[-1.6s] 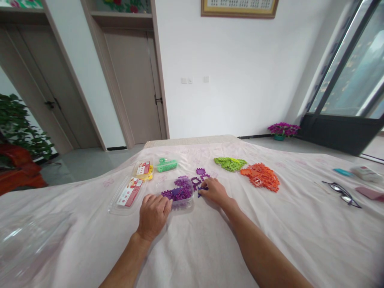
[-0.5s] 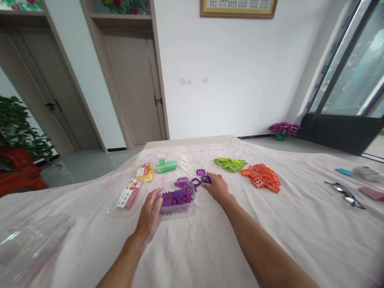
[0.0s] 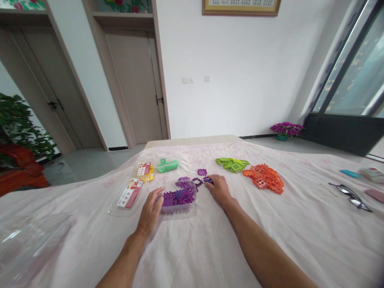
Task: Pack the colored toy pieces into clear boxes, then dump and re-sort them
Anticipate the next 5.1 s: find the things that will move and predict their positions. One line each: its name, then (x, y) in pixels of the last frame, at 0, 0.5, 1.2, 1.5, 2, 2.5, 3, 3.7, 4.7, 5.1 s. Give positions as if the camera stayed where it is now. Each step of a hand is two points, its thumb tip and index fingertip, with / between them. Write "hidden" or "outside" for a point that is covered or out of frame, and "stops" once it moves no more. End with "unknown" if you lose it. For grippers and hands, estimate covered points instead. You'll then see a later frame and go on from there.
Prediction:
clear box of purple pieces: (179, 199) (178, 202) (175, 203) (169, 204) (169, 204) (170, 203) (177, 206) stops
bunch of purple toy frames: (206, 181) (188, 194) hidden hidden hidden hidden hidden hidden hidden hidden
bunch of purple toy pieces: hidden hidden (194, 182) (194, 185) (198, 181) (197, 182) (204, 180) (179, 201) hidden hidden
left hand: (161, 197)/(164, 189) (161, 197)/(164, 189) (152, 202)/(158, 192) (147, 201)/(151, 192) (148, 199)/(153, 193) (151, 198)/(155, 194) (158, 197)/(163, 195) (159, 197)/(165, 194) (178, 206)/(182, 198) (159, 195)/(159, 185)
right hand: (207, 183)/(206, 179) (184, 186)/(182, 177) (192, 195)/(189, 184) (193, 192)/(193, 191) (204, 185)/(201, 184) (197, 190)/(197, 178) (208, 176)/(206, 176) (179, 194)/(177, 190) (201, 186)/(197, 181) (190, 185)/(189, 176)

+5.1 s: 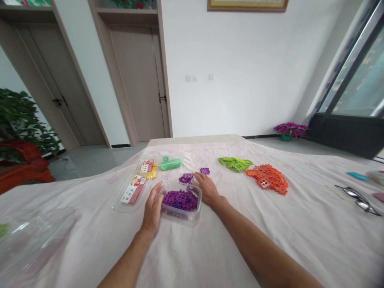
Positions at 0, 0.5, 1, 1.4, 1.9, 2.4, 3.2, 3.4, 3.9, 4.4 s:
purple lattice toy piece: (187, 178) (184, 178) (195, 169) (176, 194) hidden hidden hidden hidden hidden hidden
small purple toy piece: (192, 188) (192, 188) (192, 188) (192, 186) (192, 184) (191, 182) (189, 191) (183, 198) hidden hidden
left hand: (163, 193)/(163, 183) (163, 194)/(165, 185) (163, 192)/(165, 185) (160, 191)/(163, 183) (172, 201)/(180, 198) (165, 195)/(170, 185) (167, 195)/(173, 193) (167, 195)/(173, 193) (168, 197)/(174, 193) (170, 197)/(175, 197)
right hand: (193, 184)/(192, 174) (184, 181)/(184, 178) (200, 171)/(197, 168) (182, 194)/(172, 189) (188, 184)/(183, 184) (192, 189)/(192, 187) (196, 193)/(187, 191) (191, 201)/(183, 199) (186, 208)/(185, 211) (187, 206)/(183, 214)

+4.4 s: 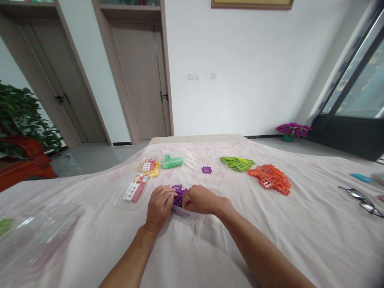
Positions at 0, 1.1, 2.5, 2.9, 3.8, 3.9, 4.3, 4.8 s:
clear box of purple pieces: (181, 202) (187, 203) (185, 206) (186, 206) stops
clear lid with red label: (134, 189) (134, 189) (134, 189) (134, 189) (142, 185) (142, 184) (186, 209) (188, 196)
left hand: (173, 196)/(178, 195) (169, 193)/(177, 190) (171, 199)/(178, 194) (162, 196)/(167, 187) (127, 189)/(125, 183) (127, 189)/(125, 183) (170, 191)/(167, 183) (171, 177)/(174, 181)
right hand: (190, 205)/(186, 212) (205, 173)/(205, 174) (195, 204)/(187, 196) (205, 204)/(195, 191) (215, 186)/(207, 190) (215, 186)/(207, 190) (215, 189)/(206, 184) (207, 193)/(205, 183)

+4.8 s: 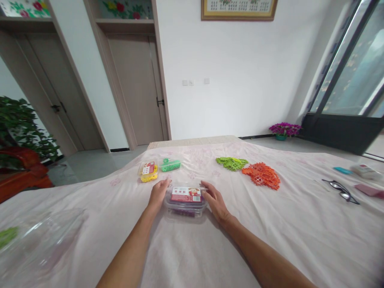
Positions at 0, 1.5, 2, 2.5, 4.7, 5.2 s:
left hand: (170, 179)/(172, 182) (175, 187)/(177, 188) (175, 186)/(176, 189) (175, 186)/(176, 188) (177, 183)/(177, 186) (171, 195)/(173, 190)
right hand: (203, 191)/(201, 182) (198, 202)/(202, 193) (199, 202)/(200, 194) (200, 197)/(198, 198) unknown

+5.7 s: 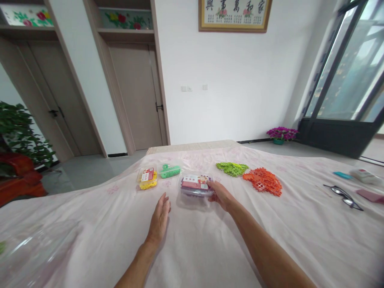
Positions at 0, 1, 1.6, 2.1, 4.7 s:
clear box of purple pieces: (197, 188) (194, 165) stops
clear lid with red label: (196, 183) (194, 161) stops
left hand: (169, 202)/(166, 195) (175, 208)/(179, 205) (141, 207)/(141, 195) (88, 219)/(93, 211) unknown
right hand: (206, 182)/(204, 185) (201, 171)/(202, 161) (202, 210)/(199, 199) (201, 209)/(199, 199) (206, 201)/(200, 199)

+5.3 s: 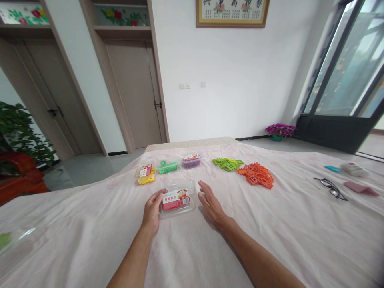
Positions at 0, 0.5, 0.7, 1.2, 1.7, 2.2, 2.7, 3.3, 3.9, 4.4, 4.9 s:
empty clear box: (178, 203) (173, 201) (179, 195) (179, 195) (180, 202) (175, 200) (183, 188) (183, 188) (188, 197) (188, 200) (251, 159)
clear lid with red label: (176, 198) (169, 194) (163, 191) (168, 190) (178, 196) (168, 193) (154, 192) (147, 205) stops
left hand: (164, 193)/(164, 191) (153, 193)/(155, 189) (147, 194)/(152, 190) (158, 192)/(163, 188) (164, 191)/(169, 191) (152, 194)/(153, 189) (161, 194)/(155, 183) (175, 197)/(169, 185) (170, 197)/(171, 190) (171, 197)/(173, 194) (176, 202)/(178, 196)
right hand: (200, 194)/(198, 183) (195, 200)/(190, 188) (199, 197)/(193, 189) (197, 203)/(192, 198) (202, 194)/(202, 185) (202, 199)/(195, 184) (201, 201)/(195, 200) (200, 203)/(196, 208) (209, 194)/(207, 187) (203, 212)/(197, 183) (257, 170)/(261, 165)

